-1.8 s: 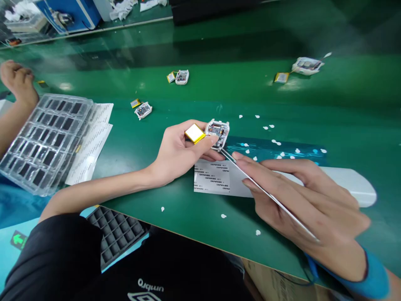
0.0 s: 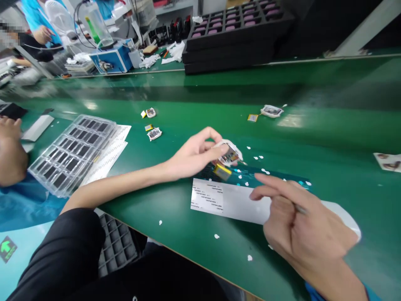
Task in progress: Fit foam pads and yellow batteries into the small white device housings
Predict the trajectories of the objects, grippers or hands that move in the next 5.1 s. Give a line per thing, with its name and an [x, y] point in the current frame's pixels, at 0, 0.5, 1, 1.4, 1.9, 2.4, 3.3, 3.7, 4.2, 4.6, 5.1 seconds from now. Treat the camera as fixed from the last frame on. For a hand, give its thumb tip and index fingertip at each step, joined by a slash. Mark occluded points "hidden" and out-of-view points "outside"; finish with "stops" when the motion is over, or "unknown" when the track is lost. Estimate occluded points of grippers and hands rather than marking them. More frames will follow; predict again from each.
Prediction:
metal tweezers: [300, 208] [277, 203] [259, 216] [265, 209] [273, 207] [265, 203] [252, 213] [287, 208] [292, 209] [317, 225] [268, 191]
white device housing with yellow battery: [229, 153] [233, 177] [231, 177] [228, 176] [229, 184] [228, 183] [227, 183] [232, 186] [232, 192] [220, 185] [210, 183]
left hand: [237, 147]/[220, 145] [245, 184]/[238, 172] [238, 181]/[236, 174] [234, 179]/[230, 172] [240, 188]/[240, 184] [238, 188]/[236, 179] [235, 188]/[228, 178] [241, 187]/[227, 180] [245, 201]/[238, 190] [239, 188]/[222, 182] [217, 183]/[213, 183]
right hand: [272, 191]/[252, 169] [244, 182]/[243, 176] [242, 183]/[238, 176] [239, 181]/[238, 180] [251, 178]/[240, 176] [253, 178]/[241, 166] [255, 192]/[231, 175] [249, 181]/[236, 179] [238, 186]/[240, 190] [287, 188]/[249, 207] [234, 174]/[238, 191]

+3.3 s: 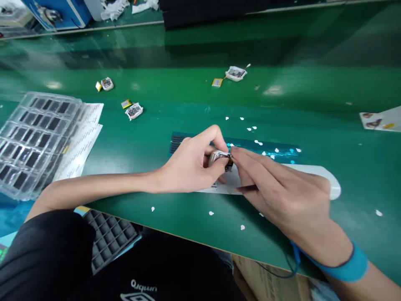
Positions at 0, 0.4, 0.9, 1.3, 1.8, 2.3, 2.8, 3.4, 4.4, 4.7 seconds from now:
metal tweezers: [248, 188] [288, 179] [296, 180] [336, 198] [266, 162] [256, 157] [254, 153] [292, 153] [277, 157] [277, 159]
white device housing with yellow battery: [221, 160] [226, 162] [227, 169] [214, 164] [202, 162] [201, 163] [201, 162] [213, 160] [218, 165] [214, 166]
left hand: [229, 163]/[222, 154] [237, 163]/[222, 156] [243, 177]/[235, 167] [239, 165]/[216, 159] [209, 161]/[205, 160] [206, 162]/[205, 162] [208, 163]/[205, 162] [215, 165]/[226, 150] [220, 179]/[239, 157] [216, 173]/[233, 155]
right hand: [249, 165]/[225, 150] [245, 155]/[231, 154] [234, 161]/[237, 165] [306, 158]/[247, 184] [229, 149]/[231, 166] [223, 151]/[229, 161] [223, 154]/[230, 161] [251, 146]/[246, 152] [238, 152]/[235, 160] [235, 154]/[232, 164]

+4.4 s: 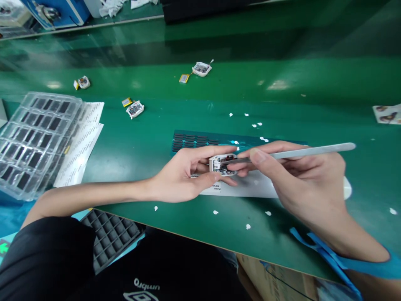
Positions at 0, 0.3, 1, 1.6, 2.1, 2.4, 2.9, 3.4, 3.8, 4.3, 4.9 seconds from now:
metal tweezers: [288, 155] [288, 157] [268, 151] [254, 157] [254, 170] [271, 157] [280, 189] [248, 193] [246, 192] [244, 191] [244, 186]
white device housing with yellow battery: [223, 164] [220, 165] [202, 122] [215, 150] [217, 151] [227, 165] [206, 121] [204, 135] [203, 136] [207, 136] [205, 134]
small black foam pad: hidden hidden hidden hidden hidden [231, 124] [226, 133] [209, 146] hidden hidden hidden
left hand: [226, 178]/[245, 155] [222, 172]/[239, 154] [205, 126]/[211, 124] [211, 151]/[221, 152] [213, 149]/[220, 152] [216, 162]/[231, 164] [203, 122]/[206, 126] [211, 137]/[193, 141] [211, 139]/[193, 141] [215, 140]/[199, 142] [212, 135]/[199, 137]
right hand: [245, 150]/[242, 158] [243, 153]/[238, 162] [240, 147]/[228, 143] [231, 149]/[219, 145] [243, 149]/[222, 140] [249, 143]/[236, 128] [247, 163]/[246, 148] [238, 174]/[212, 160] [235, 175]/[214, 160] [227, 169]/[215, 151] [229, 165]/[214, 146]

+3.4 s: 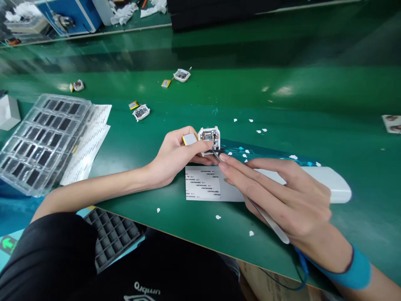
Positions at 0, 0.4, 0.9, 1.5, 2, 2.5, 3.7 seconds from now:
metal tweezers: [252, 199] [250, 198] [248, 196] [248, 191] [254, 186] [250, 204] [263, 200]
white device housing with yellow battery: [209, 140] [209, 141] [212, 141] [210, 138] [207, 132] [129, 84] [122, 83]
white device housing with yellow battery: [182, 75] [182, 75] [182, 75] [182, 75] [182, 75] [182, 75] [164, 93]
left hand: [216, 142]/[197, 145] [215, 143]/[197, 145] [219, 144]/[204, 146] [217, 140]/[203, 142] [220, 143]/[205, 138] [130, 88]/[133, 83] [170, 98]/[174, 91]
right hand: [242, 179]/[217, 164] [239, 180]/[219, 165] [231, 174]/[220, 156] [233, 170]/[219, 150] [234, 169]/[224, 148] [235, 172]/[222, 158] [241, 173]/[220, 172]

